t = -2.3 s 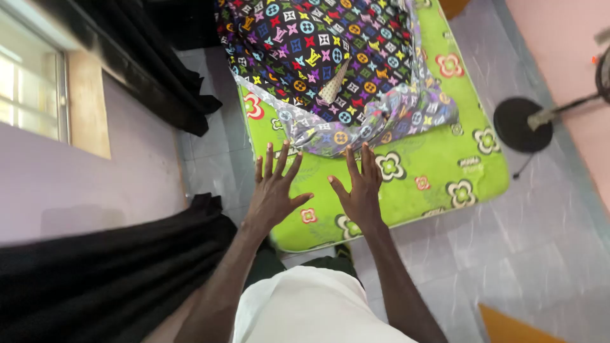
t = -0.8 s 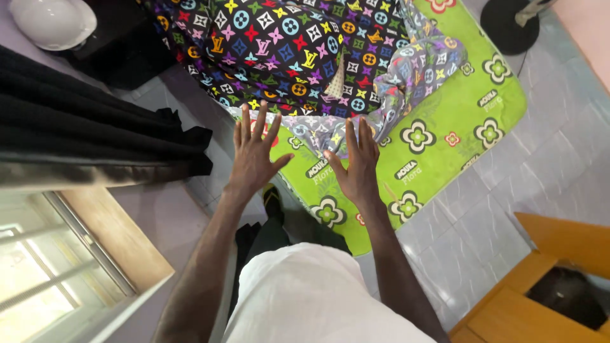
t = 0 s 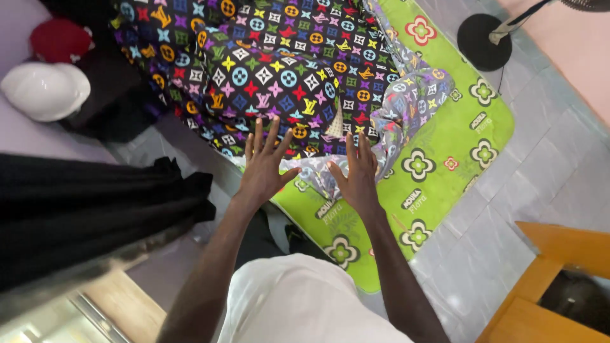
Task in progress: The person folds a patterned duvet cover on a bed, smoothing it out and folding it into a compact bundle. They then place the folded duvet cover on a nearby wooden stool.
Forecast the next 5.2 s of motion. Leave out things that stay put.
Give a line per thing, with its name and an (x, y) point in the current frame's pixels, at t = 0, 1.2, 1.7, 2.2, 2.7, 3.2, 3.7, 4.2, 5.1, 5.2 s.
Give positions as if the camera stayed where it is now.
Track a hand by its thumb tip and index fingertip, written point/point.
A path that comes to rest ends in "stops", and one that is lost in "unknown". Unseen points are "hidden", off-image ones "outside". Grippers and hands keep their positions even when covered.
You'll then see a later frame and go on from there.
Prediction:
black patterned pillow with beige end exposed: (273, 90) (267, 88) (265, 87) (267, 88) (258, 85) (251, 87) (275, 107) (343, 163) (367, 219) (363, 219)
left hand: (299, 171)/(290, 130) (265, 97)/(266, 72) (261, 95)/(261, 72) (242, 86)/(239, 69) (237, 91)/(231, 78) (257, 100)/(257, 92) (268, 101)/(267, 98) (346, 187)/(343, 188) (379, 255)/(377, 250) (376, 250)/(374, 245)
right hand: (329, 165)/(350, 134) (316, 106)/(339, 100) (315, 97)/(325, 98) (303, 84)/(308, 80) (283, 80)/(287, 75) (273, 85)/(271, 84) (289, 82)/(285, 78) (368, 161)/(361, 156) (396, 239)/(390, 234) (390, 238)/(383, 235)

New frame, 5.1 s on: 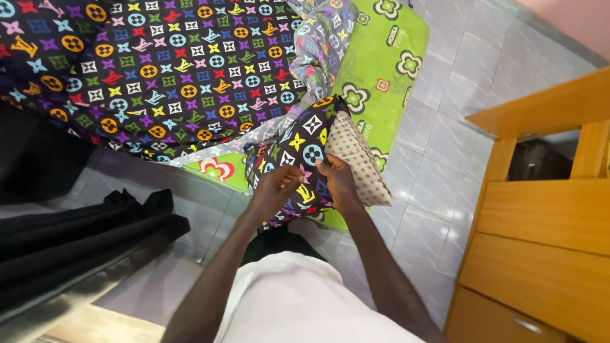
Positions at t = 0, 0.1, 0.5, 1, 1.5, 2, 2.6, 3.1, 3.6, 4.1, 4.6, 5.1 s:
black patterned pillow with beige end exposed: (307, 162) (305, 163) (310, 168) (326, 169) (324, 174) (323, 178) (352, 171) (356, 177) (350, 166) (342, 168) (342, 166) (348, 162)
left hand: (301, 180)/(300, 177) (297, 176)/(295, 173) (274, 166)/(273, 164) (297, 163)/(295, 161) (271, 179)/(270, 185) (255, 179)/(263, 187) (275, 175)/(288, 175) (308, 189)/(307, 192) (336, 193)/(331, 195) (331, 192)/(328, 197) (346, 185)/(328, 194) (377, 175)/(358, 169)
right hand: (317, 161)/(312, 159) (312, 163)/(308, 163) (330, 165)/(327, 164) (374, 158)/(371, 156) (385, 159)/(379, 158) (371, 162)/(363, 160) (416, 161)/(405, 159) (435, 139)/(429, 141) (421, 118)/(419, 121) (399, 121)/(400, 118) (398, 129)/(401, 110) (400, 141)/(396, 122)

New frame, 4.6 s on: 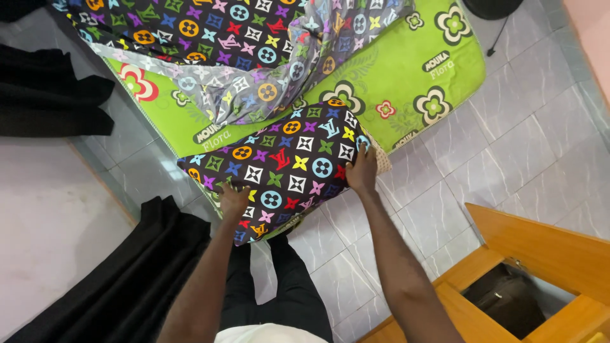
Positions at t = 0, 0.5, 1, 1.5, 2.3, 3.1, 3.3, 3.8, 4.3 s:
left hand: (248, 187)/(224, 184) (279, 199)/(262, 177) (284, 219)/(269, 190) (303, 263)/(294, 226) (460, 284)/(468, 241) (592, 173)/outside outside outside outside
right hand: (348, 164)/(364, 144) (332, 177)/(341, 153) (316, 201)/(326, 174) (336, 253)/(361, 226) (474, 278)/(501, 250) outside outside outside outside

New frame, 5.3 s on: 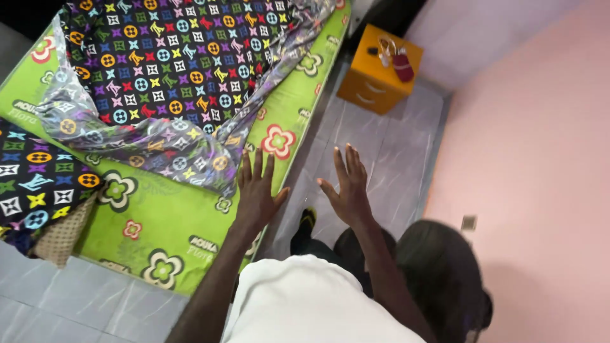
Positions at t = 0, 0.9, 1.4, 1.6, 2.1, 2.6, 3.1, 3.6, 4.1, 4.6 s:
left hand: (289, 190)/(272, 154) (330, 31)/outside outside outside outside outside outside outside outside outside
right hand: (319, 182)/(338, 150) (346, 18)/outside outside outside outside outside outside outside outside outside

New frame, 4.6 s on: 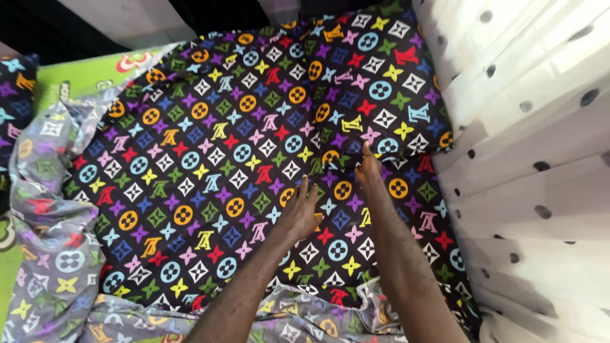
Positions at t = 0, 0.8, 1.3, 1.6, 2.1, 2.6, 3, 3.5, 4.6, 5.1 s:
black pillow with colorful monogram pattern: (377, 91) (384, 89) (343, 200) (298, 260) outside outside outside outside outside outside
left hand: (321, 218)/(314, 184) (309, 258)/(290, 226) (252, 331)/(232, 303) outside outside outside outside outside outside outside
right hand: (367, 143)/(360, 148) (385, 129)/(378, 120) (388, 238)/(366, 224) (376, 338)/(348, 297) outside outside outside outside outside outside

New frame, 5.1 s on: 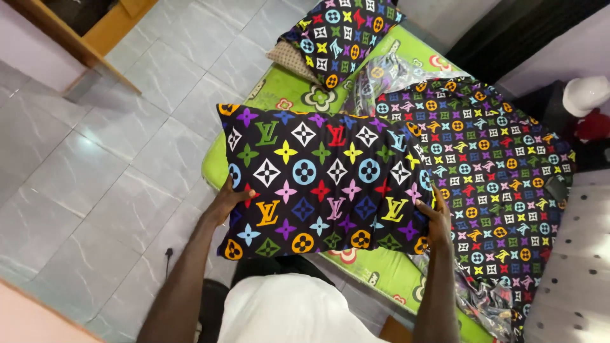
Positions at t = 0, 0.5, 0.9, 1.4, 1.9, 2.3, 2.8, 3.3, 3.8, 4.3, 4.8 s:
black pillow with colorful monogram pattern: (324, 183) (302, 154) (281, 110) (263, 103) (257, 100) (190, 26) outside (217, 20) (246, 50) (263, 60) (275, 89)
left hand: (255, 191)/(238, 168) (229, 150)/(227, 130) (172, 87)/(192, 86) (173, 71)/(190, 63) (183, 63)/(199, 60) outside outside outside (221, 33)/(230, 47) (229, 49)/(242, 60) (250, 75)/(258, 72)
right hand: (417, 201)/(429, 181) (397, 179)/(412, 166) (371, 146)/(370, 132) (301, 135)/(297, 124) (314, 151)/(307, 139) (311, 113)/(313, 118) outside (255, 68)/(281, 74) (272, 59)/(294, 68) (283, 61)/(300, 71) (274, 82)/(291, 94)

